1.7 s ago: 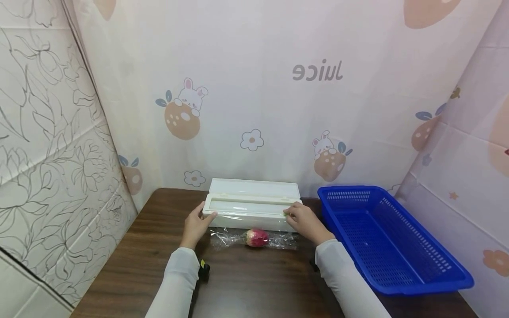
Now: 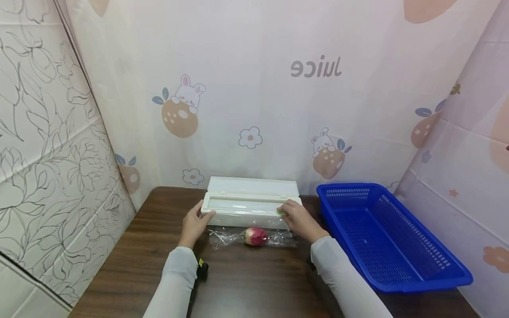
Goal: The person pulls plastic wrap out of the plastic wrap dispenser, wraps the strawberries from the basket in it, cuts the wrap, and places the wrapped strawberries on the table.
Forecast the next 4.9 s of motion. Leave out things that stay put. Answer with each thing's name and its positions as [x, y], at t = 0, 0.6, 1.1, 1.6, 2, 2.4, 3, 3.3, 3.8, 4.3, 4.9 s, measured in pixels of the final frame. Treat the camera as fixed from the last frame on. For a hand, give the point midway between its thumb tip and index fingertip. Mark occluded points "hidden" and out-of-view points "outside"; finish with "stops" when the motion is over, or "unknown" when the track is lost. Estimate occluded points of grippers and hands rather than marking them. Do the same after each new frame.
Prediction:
small green slide cutter: [280, 210] [277, 210] [274, 210] [274, 210] [273, 211] [272, 211] [270, 210] [267, 210] [265, 211] [264, 211] [261, 211]
right hand: [287, 215] [285, 213] [283, 213] [278, 214] [277, 215] [277, 215] [275, 214] [274, 214] [273, 214] [272, 214] [268, 212]

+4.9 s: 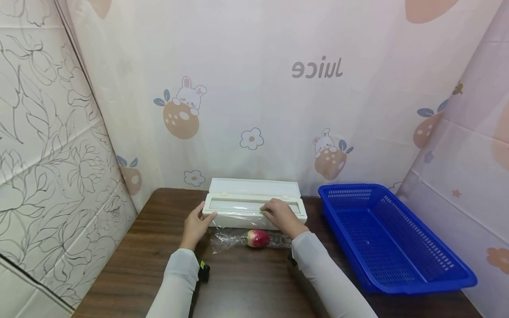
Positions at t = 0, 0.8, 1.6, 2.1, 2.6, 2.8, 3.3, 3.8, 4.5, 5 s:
small green slide cutter: [262, 211] [259, 211] [257, 211] [255, 210] [253, 210] [251, 210] [250, 210] [247, 210] [245, 210] [243, 210]
right hand: [269, 212] [265, 213] [263, 214] [262, 214] [261, 214] [260, 213] [257, 212] [254, 211] [251, 213] [249, 213]

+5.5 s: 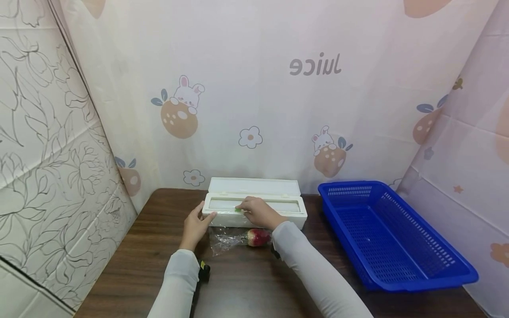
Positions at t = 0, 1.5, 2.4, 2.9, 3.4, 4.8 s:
small green slide cutter: [239, 209] [232, 209] [230, 209] [228, 209] [226, 209] [220, 210]
right hand: [247, 212] [239, 210] [237, 212] [235, 211] [235, 212] [226, 213]

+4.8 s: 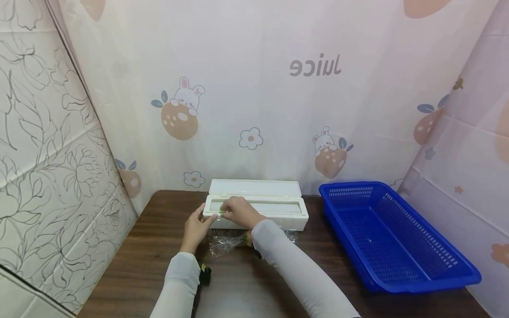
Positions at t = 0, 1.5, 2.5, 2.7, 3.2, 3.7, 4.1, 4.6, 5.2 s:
clear plastic wrap sheet: [237, 238] [237, 238] [237, 238] [237, 238] [237, 238] [237, 238] [237, 238] [237, 238] [255, 235]
small green slide cutter: [221, 211] [214, 211] [208, 210] stops
left hand: [216, 210] [217, 209] [216, 210] [216, 210] [217, 208] [213, 206] [225, 209] [240, 224] [255, 235]
right hand: [227, 214] [222, 211] [216, 214] [216, 213] [219, 213] [237, 204] [259, 206] [271, 212] [268, 237]

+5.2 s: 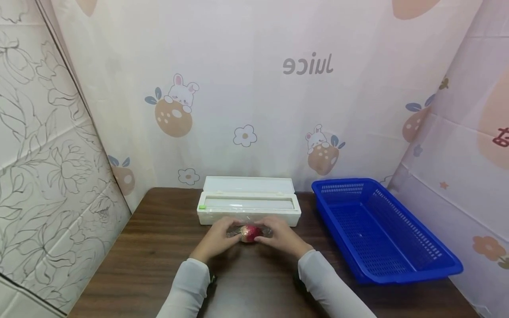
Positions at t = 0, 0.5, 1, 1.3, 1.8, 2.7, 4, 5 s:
red artificial strawberry: [251, 233] [251, 233] [251, 237] [252, 242] [254, 248] [253, 248] [253, 247] [253, 241]
clear plastic wrap sheet: [248, 228] [248, 229] [248, 233] [249, 235] [250, 241] [247, 244] [252, 250] [248, 243]
left hand: [249, 231] [254, 233] [256, 235] [257, 239] [258, 244] [255, 244] [259, 248] [260, 240]
right hand: [261, 233] [264, 235] [265, 237] [266, 239] [268, 245] [260, 250] [261, 244] [264, 236]

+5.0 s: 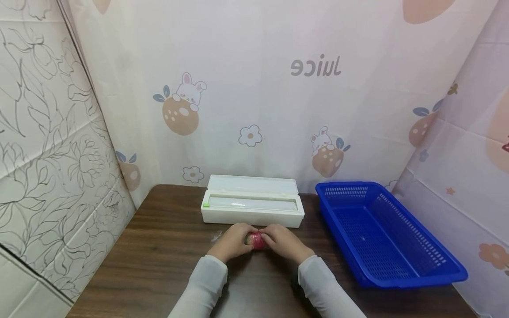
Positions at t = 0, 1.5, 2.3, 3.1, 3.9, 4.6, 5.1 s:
red artificial strawberry: [256, 240] [258, 240] [258, 239] [261, 227] [265, 216] stops
clear plastic wrap sheet: [254, 241] [257, 241] [256, 240] [258, 228] [261, 217] stops
left hand: [263, 240] [264, 241] [264, 240] [267, 229] [267, 218] stops
right hand: [267, 236] [268, 243] [268, 239] [277, 226] [280, 223] [270, 231] [268, 234]

